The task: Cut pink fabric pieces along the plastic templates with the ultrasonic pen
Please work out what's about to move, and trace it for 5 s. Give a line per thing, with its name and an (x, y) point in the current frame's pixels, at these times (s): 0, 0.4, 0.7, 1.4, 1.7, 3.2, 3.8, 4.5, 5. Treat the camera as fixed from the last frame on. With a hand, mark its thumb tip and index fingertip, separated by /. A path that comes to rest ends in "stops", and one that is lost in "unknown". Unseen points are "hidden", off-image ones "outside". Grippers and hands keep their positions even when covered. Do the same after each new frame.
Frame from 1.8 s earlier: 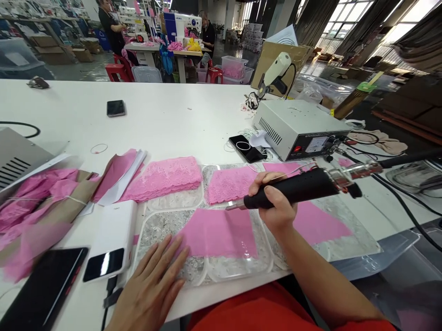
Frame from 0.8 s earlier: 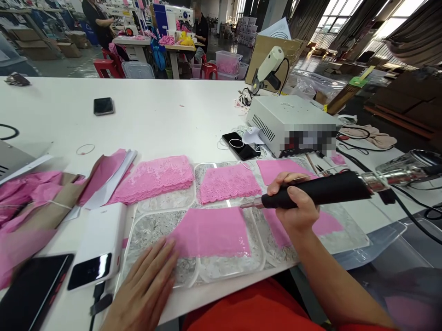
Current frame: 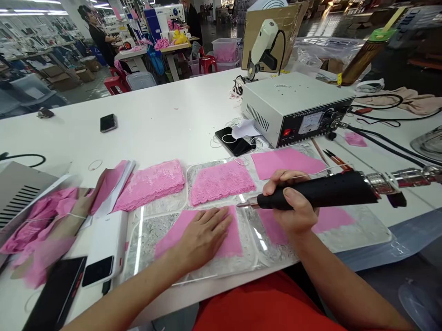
black ultrasonic pen: (326, 191) (325, 188) (326, 188) (324, 192) (324, 193) (329, 192) (318, 193) (327, 193) (328, 200)
left hand: (226, 231)/(232, 218) (226, 231)/(236, 220) (227, 231)/(236, 220) (228, 229)/(236, 222) (229, 229)/(236, 222) (229, 236)/(236, 222) (232, 235)/(235, 223) (229, 235)/(236, 224) (230, 240)/(237, 227)
right hand: (284, 191)/(284, 182) (285, 187)/(284, 180) (286, 188)/(285, 180) (282, 191)/(280, 183) (281, 192)/(280, 184) (284, 191)/(283, 184) (275, 194)/(275, 186) (284, 195)/(283, 188) (288, 205)/(283, 197)

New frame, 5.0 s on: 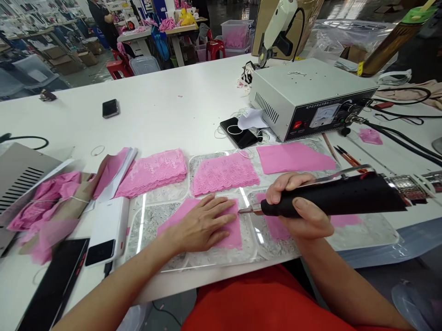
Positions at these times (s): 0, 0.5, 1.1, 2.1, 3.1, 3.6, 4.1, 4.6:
black ultrasonic pen: (342, 197) (338, 197) (352, 216) (411, 197) (377, 174) (369, 174) outside outside
left hand: (229, 231)/(237, 219) (230, 232)/(237, 219) (228, 256)/(236, 239) (241, 254)/(248, 240) (276, 231)/(276, 211) (276, 230)/(278, 210) (270, 226)/(277, 208) (266, 225)/(275, 207)
right hand: (296, 200)/(290, 191) (288, 203)/(286, 196) (305, 220)/(298, 207) (350, 194)/(344, 183) (327, 174)/(324, 165) (321, 175)/(318, 170) (399, 158)/(396, 153) (418, 172)/(419, 164)

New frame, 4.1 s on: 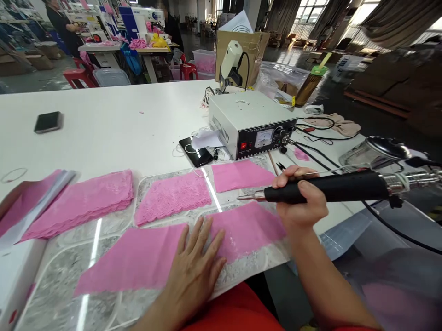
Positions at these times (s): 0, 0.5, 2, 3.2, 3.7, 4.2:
black ultrasonic pen: (335, 188) (350, 198) (401, 222) (364, 205) (359, 199) (365, 201)
left hand: (217, 253)/(224, 232) (215, 252)/(223, 230) (267, 230)/(269, 214) (262, 228)/(264, 214) stops
right hand: (298, 184)/(297, 179) (316, 194)/(315, 186) (358, 212)/(357, 201) (324, 196)/(324, 187) (319, 192)/(320, 187) (324, 193)/(324, 186)

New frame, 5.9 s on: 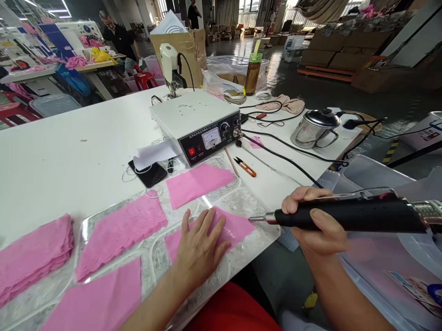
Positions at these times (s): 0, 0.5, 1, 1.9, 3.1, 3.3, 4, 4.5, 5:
black ultrasonic pen: (356, 216) (353, 216) (327, 210) (299, 204) (265, 206) (257, 207) (245, 209) (224, 218) (225, 219)
left hand: (227, 237)/(225, 219) (226, 238)/(224, 220) (229, 239)/(225, 219) (230, 241)/(225, 221) (178, 278)/(182, 253) (178, 279)/(180, 253) (179, 281)/(178, 254) (178, 280)/(177, 254) (176, 290)/(177, 264)
right hand: (312, 210)/(308, 200) (308, 212)/(306, 204) (287, 207)/(284, 200) (263, 202)/(263, 195) (237, 207)/(236, 198) (230, 208)/(229, 199) (221, 211)/(221, 202) (202, 219)/(202, 211) (204, 221)/(203, 212)

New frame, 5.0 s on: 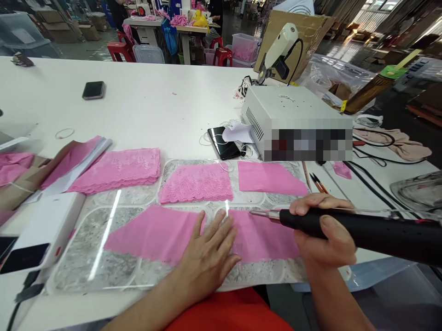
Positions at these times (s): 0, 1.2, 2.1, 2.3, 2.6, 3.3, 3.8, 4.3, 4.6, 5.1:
black ultrasonic pen: (373, 232) (338, 241) (338, 236) (332, 234) (342, 239) (346, 240) (364, 273) (357, 276) outside outside
left hand: (236, 253)/(238, 232) (237, 284)/(240, 254) (241, 288)/(246, 246) (240, 285)/(244, 247) (242, 285)/(244, 246) (239, 288)/(240, 254) (229, 299)/(237, 273) (229, 300)/(237, 272) (227, 280)/(240, 263) (242, 244)/(252, 224)
right hand: (321, 217)/(323, 209) (296, 229)/(296, 219) (293, 220)/(294, 210) (291, 218)/(293, 209) (299, 227)/(297, 214) (303, 227)/(303, 217) (316, 256)/(309, 242) (305, 259)/(303, 249) (394, 256)/(387, 243) outside

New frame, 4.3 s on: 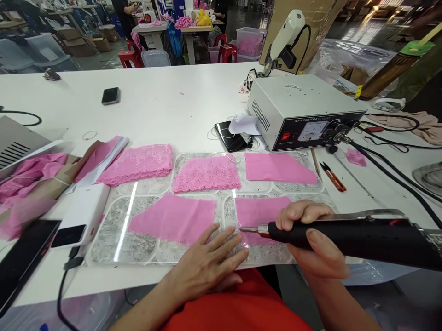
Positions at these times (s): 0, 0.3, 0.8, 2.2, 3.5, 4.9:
black ultrasonic pen: (356, 239) outside outside (320, 288) stops
pink lace fabric piece: (269, 216) (269, 216) (269, 216) (226, 225) (176, 227) (128, 166)
left hand: (239, 277)/(247, 253) (237, 259)/(249, 244) (251, 228)/(260, 211) (194, 213)/(189, 212) (129, 241)/(138, 233) (98, 175)/(96, 180)
right hand: (308, 231)/(307, 224) (402, 230)/(395, 219) outside (256, 261)/(254, 248) (208, 251)/(199, 245) (157, 163)/(156, 167)

